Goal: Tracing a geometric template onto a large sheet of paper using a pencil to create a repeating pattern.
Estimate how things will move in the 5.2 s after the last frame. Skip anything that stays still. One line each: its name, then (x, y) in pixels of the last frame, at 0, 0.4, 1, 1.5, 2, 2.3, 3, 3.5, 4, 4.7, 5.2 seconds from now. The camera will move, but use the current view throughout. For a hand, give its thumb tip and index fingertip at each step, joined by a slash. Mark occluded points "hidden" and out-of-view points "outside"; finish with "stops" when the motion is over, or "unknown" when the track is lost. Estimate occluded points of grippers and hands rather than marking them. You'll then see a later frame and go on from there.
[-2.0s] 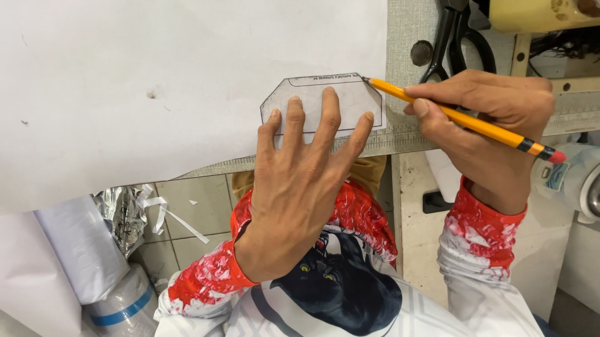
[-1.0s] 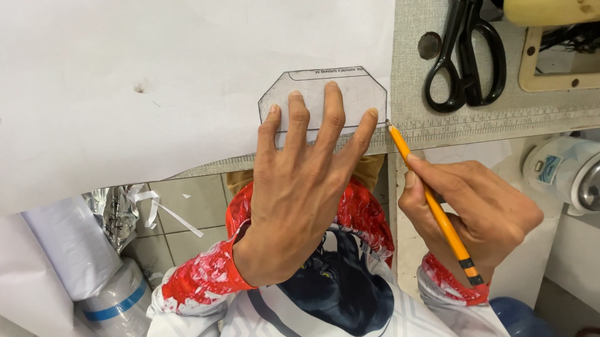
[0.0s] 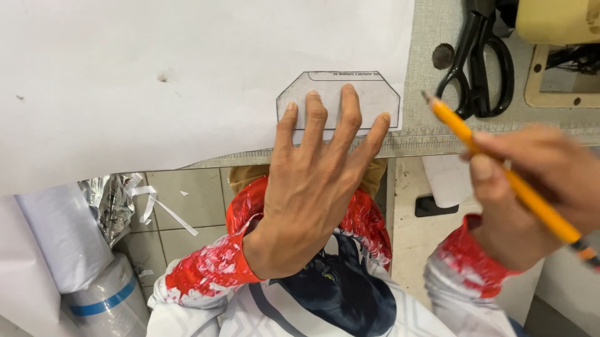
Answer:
yellow pencil with red eraser: (514, 180) (443, 36) (430, 37) (482, 56) (486, 57) (488, 55) (367, 17) (369, 18) (374, 15) outside (387, 83)
left hand: (330, 166)/(382, 109) (351, 161)/(381, 111) (352, 156)/(378, 112) (346, 165)/(381, 112) (345, 164)/(380, 113) (345, 165)/(381, 113) (354, 157)/(374, 115) (353, 158)/(373, 114) (352, 156)/(373, 114) (350, 158)/(377, 113) (348, 160)/(371, 114)
right hand: (484, 157)/(479, 149) (369, 35)/(362, 32) (353, 40)/(350, 44) (419, 39)/(415, 46) (433, 40)/(427, 45) (437, 40)/(430, 42) (294, 42)/(308, 48) (303, 38)/(314, 47) (310, 32)/(321, 43) (338, 7)/(349, 20) (349, 75)/(349, 65)

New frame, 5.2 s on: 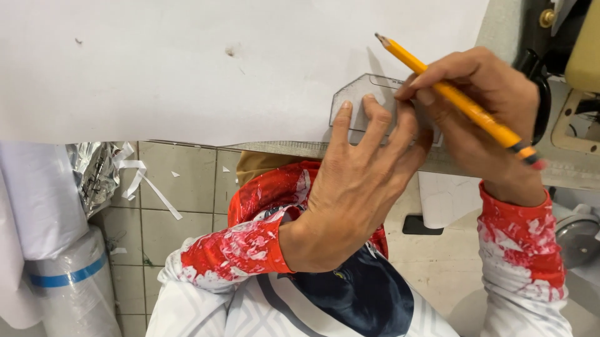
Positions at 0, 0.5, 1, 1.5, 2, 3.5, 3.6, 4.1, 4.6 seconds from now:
yellow pencil with red eraser: (459, 100) (431, 105) (412, 120) (329, 132) (291, 183) (310, 187) (307, 199) (305, 206) (301, 210)
left hand: (387, 167)/(421, 127) (388, 149)/(393, 115) (344, 107)/(383, 94) (376, 76)/(369, 61) (335, 120)/(331, 120) (344, 121)/(342, 123) (342, 132)/(340, 131) (339, 139)/(339, 139) (364, 165)/(361, 158)
right hand: (422, 86)/(424, 76) (401, 110)/(411, 87) (397, 113)/(390, 105) (404, 116)/(367, 114) (390, 124)/(354, 115) (410, 110)/(360, 123) (408, 110)/(361, 122) (409, 110)/(360, 122) (406, 110)/(353, 120)

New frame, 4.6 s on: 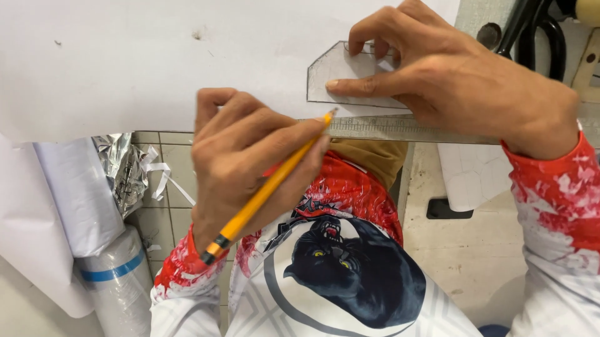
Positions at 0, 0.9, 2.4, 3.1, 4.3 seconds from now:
yellow pencil with red eraser: (269, 186) (318, 192) (363, 175) (309, 175) (245, 178)
left hand: (332, 136)/(328, 128) (381, 147)/(376, 147) (404, 122)/(390, 143) (359, 122)/(360, 126) (299, 121)/(297, 130)
right hand: (388, 76)/(327, 92) (410, 86)/(342, 96) (426, 91)/(388, 113) (428, 86)/(341, 97) (420, 87)/(341, 96)

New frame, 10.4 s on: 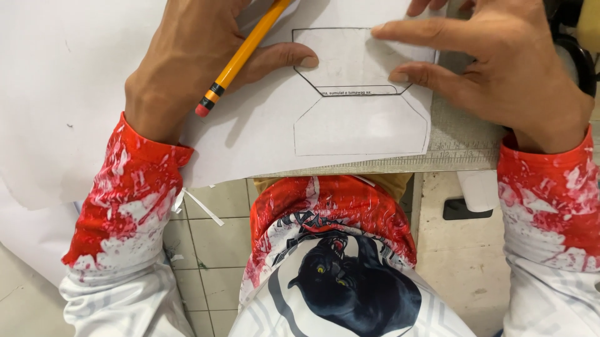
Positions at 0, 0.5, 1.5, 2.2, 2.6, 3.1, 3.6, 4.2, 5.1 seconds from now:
yellow pencil with red eraser: (247, 48) (249, 47) (260, 50) (257, 51) (267, 58) (301, 106) (337, 148) (343, 153) (350, 158)
right hand: (393, 74)/(383, 29) (406, 50)/(365, 69) (395, 68)/(360, 82) (407, 49)/(364, 73) (395, 68)/(361, 82) (392, 74)/(360, 82) (396, 91)/(364, 87) (394, 89)/(386, 80) (391, 175)/(400, 159)

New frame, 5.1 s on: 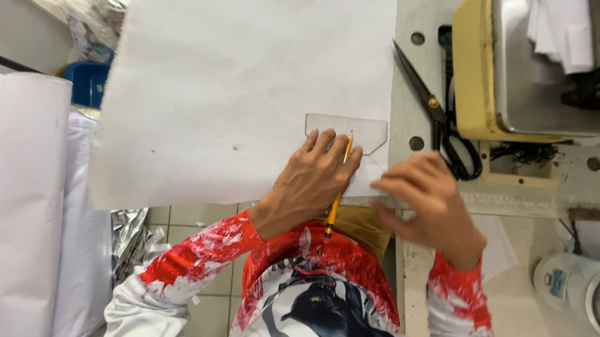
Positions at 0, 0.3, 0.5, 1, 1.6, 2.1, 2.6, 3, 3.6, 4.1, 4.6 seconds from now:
yellow pencil with red eraser: (339, 185) (340, 186) (343, 185) (504, 271) (420, 192) (418, 188) (432, 180) (444, 173) (428, 171) (424, 182) (422, 178)
left hand: (345, 158)/(349, 152) (347, 157)/(356, 147) (342, 155)/(355, 148) (342, 162)/(357, 149) (345, 162)/(359, 146) (354, 169)/(372, 137) (362, 169)/(370, 136) (366, 173)/(374, 137) (372, 172)/(378, 137) stops
right hand: (367, 201)/(371, 186) (329, 229)/(329, 221) (329, 217)/(323, 216) (476, 278)/(490, 281) (401, 180)/(372, 152) (397, 179)/(374, 148) unknown

